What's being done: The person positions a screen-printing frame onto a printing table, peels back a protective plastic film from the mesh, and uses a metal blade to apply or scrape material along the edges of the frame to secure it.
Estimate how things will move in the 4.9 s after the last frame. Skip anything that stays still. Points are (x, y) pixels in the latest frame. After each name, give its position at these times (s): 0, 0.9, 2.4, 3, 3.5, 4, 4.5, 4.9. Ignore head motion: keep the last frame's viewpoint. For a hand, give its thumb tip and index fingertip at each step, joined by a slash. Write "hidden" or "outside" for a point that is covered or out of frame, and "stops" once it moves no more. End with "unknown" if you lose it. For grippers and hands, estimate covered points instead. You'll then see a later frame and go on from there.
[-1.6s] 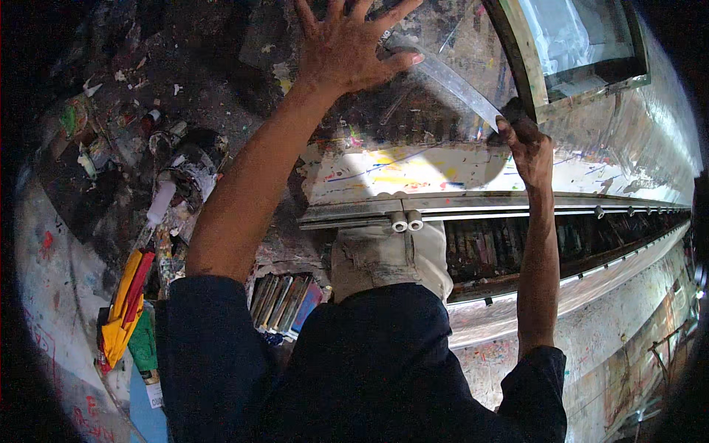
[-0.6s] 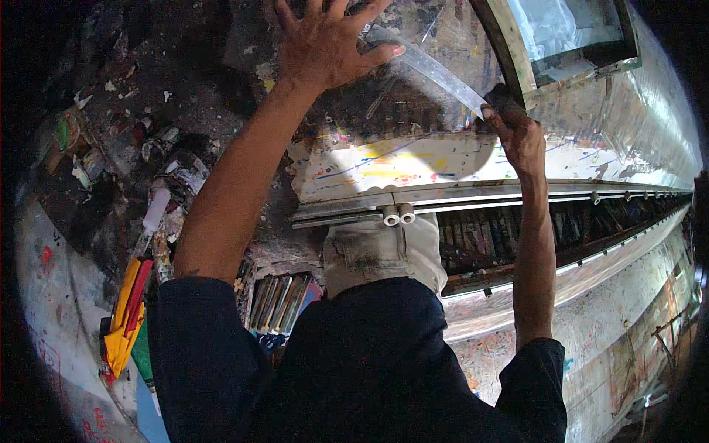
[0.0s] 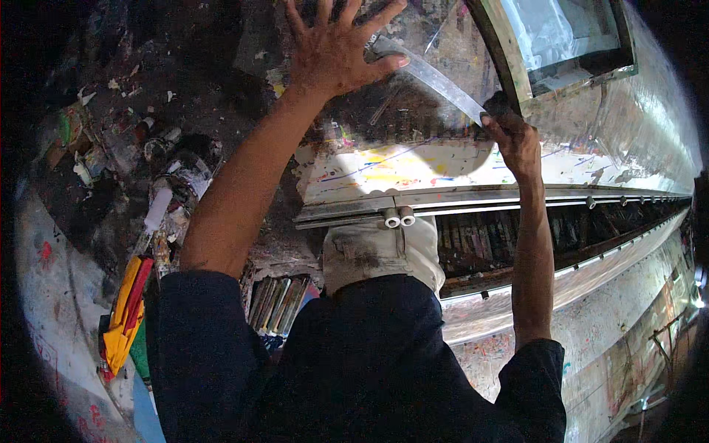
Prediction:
long flat metal ruler: (436, 81) (433, 81) (440, 88) (445, 84) (442, 82) (468, 86) (583, 176) (586, 171)
clear plastic film sheet: (368, 102) (372, 94) (379, 90) (391, 70) (359, 41) (407, 59) (641, 366) (565, 315)
left hand: (412, 67)/(398, 1) (412, 66)/outside (405, 64)/(400, 8) (399, 55)/(392, 3) (279, 8)/(259, 6) (306, 13)/outside unknown
right hand: (485, 117)/(493, 124) (481, 116)/(492, 125) (479, 116)/(495, 127) (475, 113)/(482, 96) (476, 130)/(480, 131) (518, 149)/(516, 142) (583, 195)/(593, 172) (614, 306)/(625, 281)

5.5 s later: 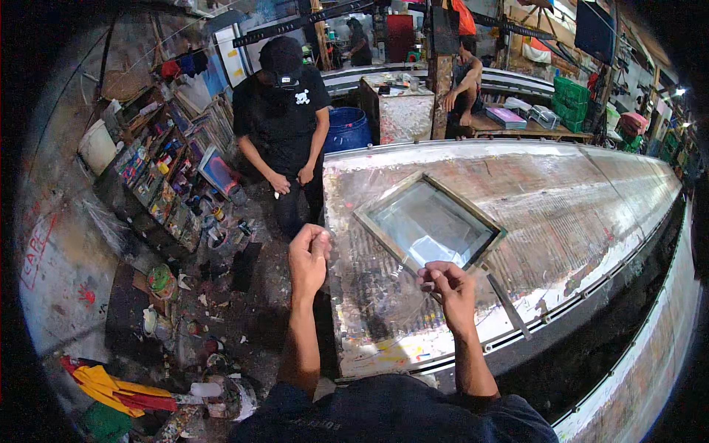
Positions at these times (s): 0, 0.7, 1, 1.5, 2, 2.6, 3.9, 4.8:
clear plastic film sheet: (379, 253) (375, 267) (371, 279) (361, 262) (382, 268) (391, 284) (380, 244) (396, 251)
left hand: (326, 232)/(328, 239) (319, 235)/(314, 241) (317, 235)/(313, 241) (303, 231)/(304, 237) (331, 245)/(334, 243) (360, 268)/(360, 270) (325, 240)/(327, 239) (342, 247)/(345, 247)
right hand: (433, 272)/(427, 268) (435, 287)/(430, 278) (430, 294)/(426, 290) (418, 287)/(421, 286) (433, 270)/(430, 272) (436, 292)/(438, 295) (437, 276)/(437, 276) (443, 287)/(444, 286)

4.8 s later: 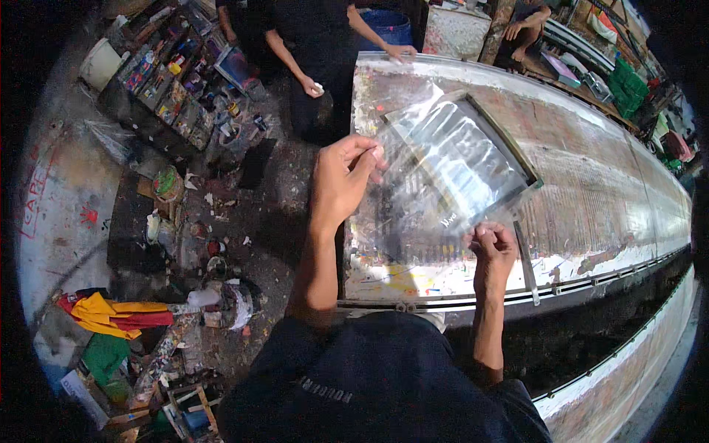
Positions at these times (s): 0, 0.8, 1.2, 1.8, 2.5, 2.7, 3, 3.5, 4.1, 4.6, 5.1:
long flat metal ruler: (526, 260) (526, 260) (526, 260) (526, 260) (528, 251) (498, 241) (419, 239) (423, 238) (422, 236) (421, 235) (426, 244)
clear plastic film sheet: (438, 172) (387, 221) (389, 230) (394, 238) (388, 233) (384, 232) (382, 233) (385, 235) (385, 235) (387, 234) (393, 235)
left hand: (375, 154)/(378, 154) (354, 205)/(349, 198) (368, 211)/(363, 201) (404, 249)/(372, 200) (406, 247)/(374, 199) (404, 248)/(373, 199) (401, 250)/(374, 201) (403, 250)/(374, 201) stops
right hand: (479, 227)/(480, 225) (413, 235)/(420, 240) (412, 245)/(420, 233) (411, 251)/(418, 233) (530, 285)/(537, 282) (508, 278)/(512, 278) (447, 268)/(452, 270) (449, 264)/(456, 267) (449, 264)/(457, 267) (448, 266)/(460, 267) (448, 271)/(456, 269)

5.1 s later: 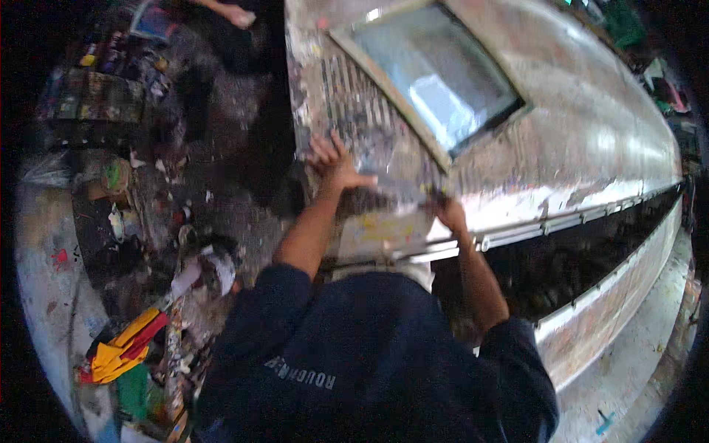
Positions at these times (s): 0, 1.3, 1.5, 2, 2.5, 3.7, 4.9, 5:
long flat metal ruler: (401, 193) outside outside outside outside hidden hidden hidden
clear plastic film sheet: (360, 172) (351, 173) (380, 229) (432, 239) (392, 225) (363, 182) (394, 193) (381, 171)
left hand: (374, 181)/(331, 134) (359, 165)/(345, 165) (401, 192)/(385, 185) (305, 145)/(309, 143) (164, 120)/(181, 85) (379, 155)/(375, 128) (387, 163)/(374, 147) (414, 152)/(395, 143)
right hand: (427, 204)/(435, 198) (376, 155)/(374, 154) (413, 167)/(403, 171) (594, 208)/(581, 206) (554, 227)/(550, 196) (397, 230)/(395, 236) (435, 223)/(429, 222) (461, 200)/(456, 199)

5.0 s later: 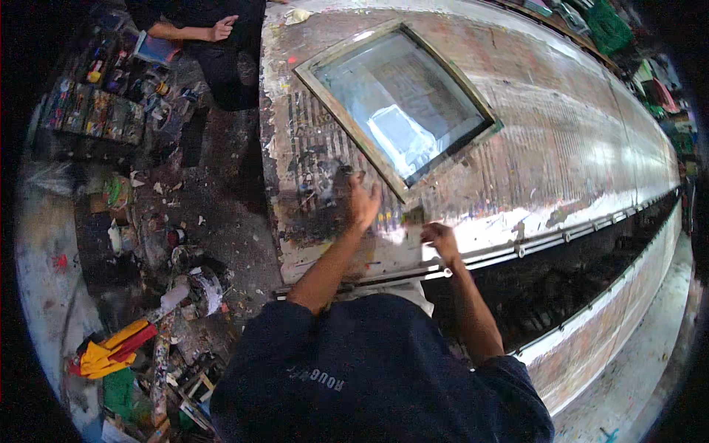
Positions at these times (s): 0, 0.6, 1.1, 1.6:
wooden screen-printing frame: (399, 105) (406, 106) (373, 153) (341, 181)
left hand: (376, 182)/(359, 173) (385, 163)/(355, 164) (316, 206)/(295, 203) (286, 222)/(275, 220)
right hand: (427, 227)/(423, 226) (493, 123)/(495, 121) (459, 213)/(471, 203) (427, 236)/(438, 232)

